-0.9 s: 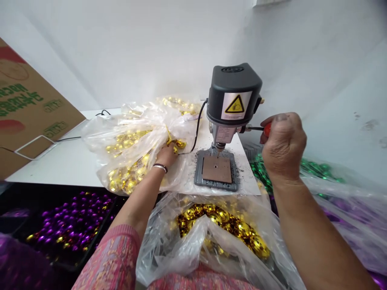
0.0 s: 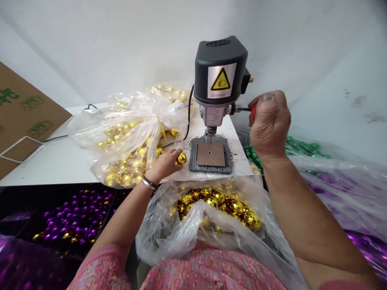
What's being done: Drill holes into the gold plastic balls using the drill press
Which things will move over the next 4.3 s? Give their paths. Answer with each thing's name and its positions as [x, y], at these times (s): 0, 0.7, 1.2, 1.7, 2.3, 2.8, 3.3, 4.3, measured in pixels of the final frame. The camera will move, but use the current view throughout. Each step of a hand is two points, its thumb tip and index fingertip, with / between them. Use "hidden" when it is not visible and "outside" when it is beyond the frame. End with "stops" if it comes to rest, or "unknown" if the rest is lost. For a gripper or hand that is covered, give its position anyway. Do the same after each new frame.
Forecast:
drill press lever with red knob: [250, 109] [254, 107] [252, 108] [248, 117] [246, 122] [253, 103] [250, 108] [249, 88]
gold plastic ball: [181, 159] [205, 147] [211, 147] [211, 148] [211, 147] [208, 149] hidden hidden
gold plastic ball: [159, 151] [159, 151] [159, 151] [159, 151] [159, 151] [159, 151] hidden [204, 148]
left hand: [180, 164]/[182, 153] [210, 150]/[206, 143] [215, 153]/[211, 143] [215, 153]/[212, 143] [214, 155]/[210, 142] [213, 155]/[206, 145] [157, 151]/[159, 148] [206, 152]/[203, 144]
right hand: [270, 91]/[254, 108] [273, 87]/[254, 109] [266, 88]/[254, 108] [253, 113]/[249, 122] [251, 127]/[243, 128] [272, 80]/[259, 100] [266, 89]/[255, 104] [270, 47]/[256, 72]

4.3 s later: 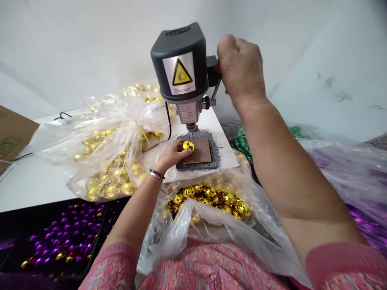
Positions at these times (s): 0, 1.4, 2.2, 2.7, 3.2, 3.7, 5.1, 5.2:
drill press lever with red knob: [218, 81] [218, 113] [219, 102] [221, 103] [222, 103] [220, 103] stops
gold plastic ball: hidden hidden hidden hidden hidden [142, 157] [184, 150] [187, 147]
left hand: [190, 150]/[187, 142] [199, 152]/[198, 141] [199, 152]/[196, 141] [155, 159]/[160, 155] [135, 185]/[144, 181] [141, 164]/[143, 149] [190, 153]/[182, 143] [192, 150]/[185, 141]
right hand: [231, 34]/[221, 63] [221, 116]/[217, 121] [230, 90]/[221, 105] unknown

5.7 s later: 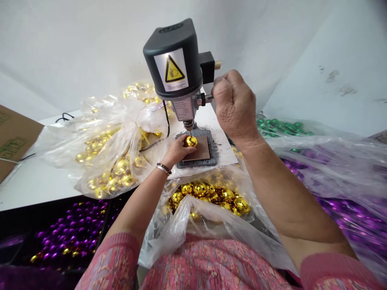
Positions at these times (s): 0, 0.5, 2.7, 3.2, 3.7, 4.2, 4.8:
drill press lever with red knob: [215, 96] [219, 105] [214, 98] stops
gold plastic ball: hidden hidden hidden [175, 148] [187, 147] [190, 152] [186, 143]
right hand: [213, 75]/[218, 95] [214, 97]/[216, 109] [219, 76]/[216, 96] [220, 83]/[217, 99] [219, 85]/[217, 100] [219, 86]/[218, 102] [216, 85]/[217, 103]

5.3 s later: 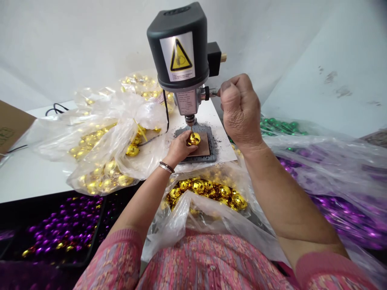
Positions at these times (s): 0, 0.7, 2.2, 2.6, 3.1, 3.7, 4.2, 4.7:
drill press lever with red knob: [220, 93] [223, 105] [221, 92] [219, 92] [219, 91] [220, 89] [223, 103] [219, 108]
gold plastic ball: [132, 150] [132, 150] hidden [144, 146] [178, 141] [194, 138] stops
left hand: [195, 147]/[193, 131] [197, 146]/[191, 131] [134, 150]/[136, 146] [150, 151]/[147, 144] [181, 140]/[182, 138] [196, 144]/[192, 133] stops
right hand: [224, 78]/[222, 97] [221, 104]/[219, 109] [230, 70]/[224, 87] [228, 73]/[224, 88] [230, 67]/[223, 90] [226, 62]/[225, 87] [221, 101]/[221, 109] [221, 111]/[218, 113]

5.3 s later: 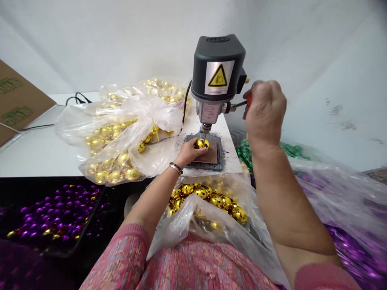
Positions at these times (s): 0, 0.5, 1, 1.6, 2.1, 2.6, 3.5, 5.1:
drill press lever with red knob: [246, 101] [245, 104] [244, 106] [244, 106] [245, 106] [244, 107] [239, 123] [243, 107]
gold plastic ball: [141, 147] [141, 147] [161, 147] [189, 146] [200, 145] [205, 145] [205, 145] hidden
left hand: [206, 150]/[201, 140] [165, 146]/[168, 143] unknown

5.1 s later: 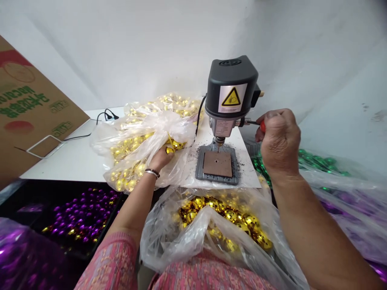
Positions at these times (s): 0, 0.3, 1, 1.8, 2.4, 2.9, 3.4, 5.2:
drill press lever with red knob: [259, 122] [260, 124] [261, 122] [260, 135] [253, 140] [256, 133] [261, 125] [260, 129]
gold plastic ball: [170, 149] [195, 156] [215, 156] [218, 157] [218, 157] [214, 167] hidden hidden
left hand: [173, 154]/[171, 151] [196, 157]/[196, 152] [218, 161]/[215, 151] [221, 165]/[216, 149] [221, 166]/[217, 150] [219, 177]/[216, 162] [177, 142]/[178, 143] unknown
right hand: [269, 113]/[262, 124] [271, 113]/[263, 125] [272, 105]/[266, 124] [261, 134]/[256, 139] [255, 145]/[250, 146] unknown

